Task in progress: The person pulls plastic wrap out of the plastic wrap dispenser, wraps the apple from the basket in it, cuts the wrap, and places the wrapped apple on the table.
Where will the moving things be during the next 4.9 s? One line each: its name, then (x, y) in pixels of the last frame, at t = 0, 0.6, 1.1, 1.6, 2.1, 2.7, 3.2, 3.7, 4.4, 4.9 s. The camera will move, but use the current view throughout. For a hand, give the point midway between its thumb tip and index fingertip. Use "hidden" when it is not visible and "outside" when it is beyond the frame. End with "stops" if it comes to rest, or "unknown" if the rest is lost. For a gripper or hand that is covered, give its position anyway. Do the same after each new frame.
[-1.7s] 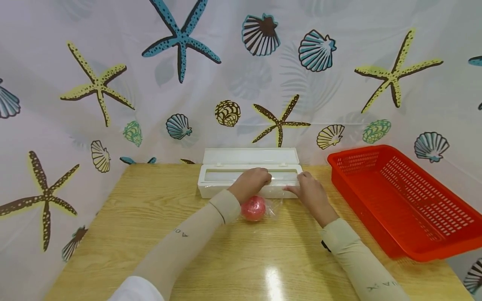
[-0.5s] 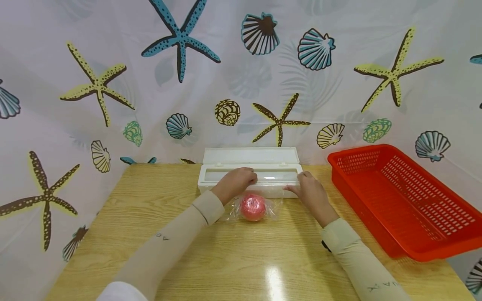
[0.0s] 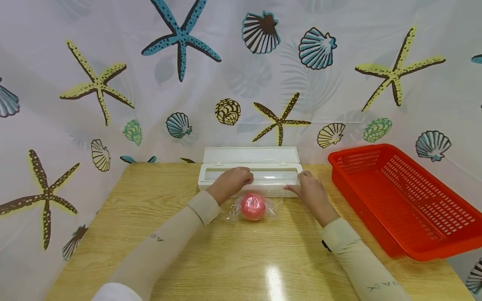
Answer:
left hand: (250, 181) (240, 182) (235, 181) (230, 181) (225, 181) (214, 181) (207, 182) (211, 182) (225, 190) (228, 190)
right hand: (291, 182) (290, 182) (291, 182) (291, 182) (290, 182) (291, 182) (291, 182) (291, 181) (286, 183) (279, 190)

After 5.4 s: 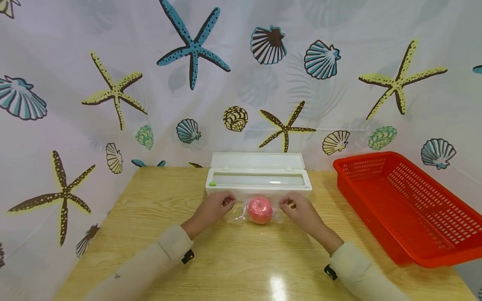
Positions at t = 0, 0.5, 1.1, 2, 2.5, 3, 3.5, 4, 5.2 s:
red apple: (260, 210) (260, 210) (258, 208) (261, 215) (265, 211) (265, 217) (267, 223) (265, 219) (259, 227)
sheet of clear plastic wrap: (259, 208) (257, 210) (257, 207) (261, 216) (264, 211) (264, 218) (265, 224) (266, 220) (260, 228)
left hand: (237, 201) (242, 218) (245, 213) (263, 210) (263, 205) (268, 210) (271, 217) (263, 202) (261, 196)
right hand: (279, 203) (272, 216) (265, 205) (261, 211) (266, 197) (267, 197) (274, 204) (272, 196) (254, 215)

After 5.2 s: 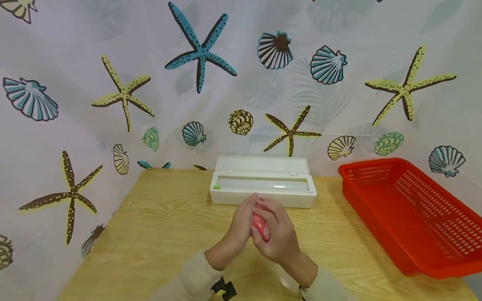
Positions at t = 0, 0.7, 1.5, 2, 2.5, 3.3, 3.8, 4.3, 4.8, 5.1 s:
red apple: (261, 226) (268, 229) (268, 229) (263, 225) (260, 225) (270, 222) (270, 224) (269, 223) (267, 213) (268, 215)
sheet of clear plastic wrap: (261, 226) (268, 229) (268, 229) (263, 225) (260, 225) (270, 222) (270, 224) (269, 223) (267, 213) (268, 215)
left hand: (264, 196) (266, 202) (267, 211) (262, 206) (260, 196) (265, 193) (272, 213) (264, 204) (260, 192) (265, 192)
right hand: (255, 214) (268, 213) (274, 210) (267, 207) (251, 216) (269, 205) (274, 200) (273, 201) (261, 209) (259, 206)

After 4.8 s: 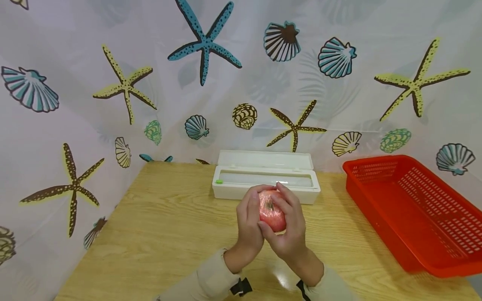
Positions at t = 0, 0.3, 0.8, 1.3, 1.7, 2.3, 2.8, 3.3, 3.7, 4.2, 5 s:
red apple: (272, 211) (273, 213) (273, 217) (277, 216) (276, 219) (275, 215) (276, 224) (280, 215) (279, 220) (276, 214) (276, 209)
sheet of clear plastic wrap: (272, 211) (273, 213) (273, 217) (277, 216) (276, 219) (275, 215) (276, 224) (280, 215) (279, 220) (276, 214) (276, 209)
left hand: (265, 189) (269, 189) (268, 192) (272, 197) (276, 205) (270, 190) (272, 193) (282, 204) (285, 215) (281, 205) (281, 193)
right hand: (267, 206) (264, 203) (267, 207) (284, 191) (285, 191) (266, 211) (272, 212) (283, 193) stops

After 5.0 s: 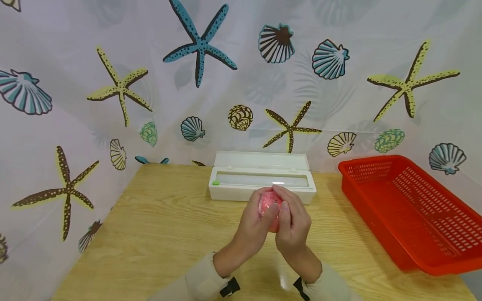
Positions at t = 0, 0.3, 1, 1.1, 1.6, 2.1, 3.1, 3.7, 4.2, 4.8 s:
left hand: (277, 194) (273, 194) (276, 201) (273, 195) (271, 193) (269, 191) (268, 188) (273, 193) (266, 199) (258, 198)
right hand: (279, 194) (281, 183) (274, 185) (271, 185) (268, 196) (279, 186) (272, 185) (276, 185) (277, 185) (271, 200)

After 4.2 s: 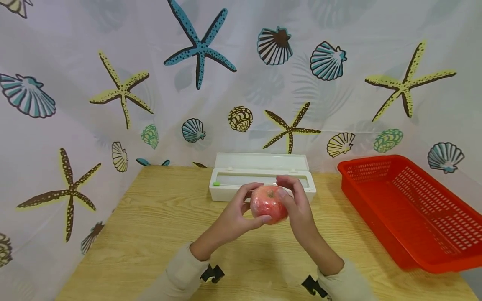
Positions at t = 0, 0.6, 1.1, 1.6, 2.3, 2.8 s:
red apple: (269, 204) (264, 205) (263, 205) (261, 207) stops
sheet of clear plastic wrap: (269, 204) (264, 205) (263, 205) (261, 207) stops
left hand: (266, 199) (258, 198) (256, 200) (255, 204) (256, 205) (256, 201)
right hand: (277, 184) (271, 199) (270, 200) (270, 202) (266, 206) (266, 201)

